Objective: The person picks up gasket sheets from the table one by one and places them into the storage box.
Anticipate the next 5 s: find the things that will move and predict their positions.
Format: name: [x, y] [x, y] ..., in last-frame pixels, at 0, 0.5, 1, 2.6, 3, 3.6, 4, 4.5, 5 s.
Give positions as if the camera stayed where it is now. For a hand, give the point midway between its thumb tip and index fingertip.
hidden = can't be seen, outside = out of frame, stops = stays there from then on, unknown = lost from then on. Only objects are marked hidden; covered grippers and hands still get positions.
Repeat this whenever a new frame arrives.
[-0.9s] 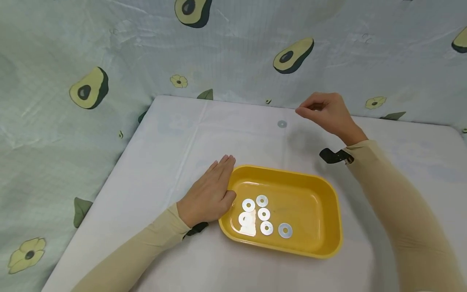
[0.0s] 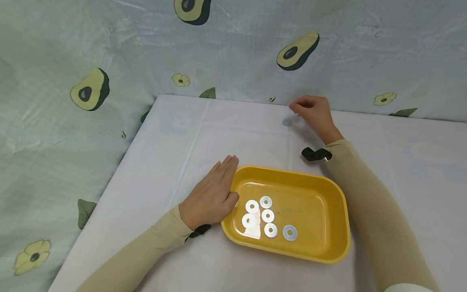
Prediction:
silver metal washer gasket: [287, 122] [287, 122] [287, 122] [289, 125] [289, 126] [288, 126] [285, 127] [284, 130] [292, 135]
right hand: [287, 107] [285, 114] [283, 120] [283, 126] [283, 127] [282, 129] [280, 129] [280, 132] [287, 138]

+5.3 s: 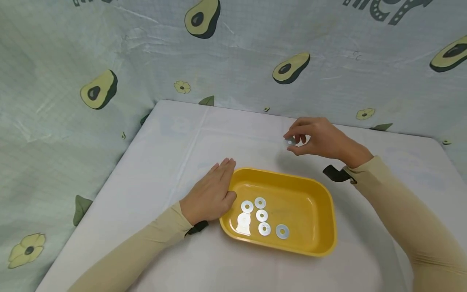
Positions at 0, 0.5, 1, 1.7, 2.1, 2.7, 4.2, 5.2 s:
silver metal washer gasket: [290, 142] [298, 147] [305, 156] [306, 180] [300, 194] [289, 203] [281, 212] [281, 211]
right hand: [286, 146] [294, 152] [301, 161] [299, 185] [295, 198] [286, 208] [275, 217] [275, 215]

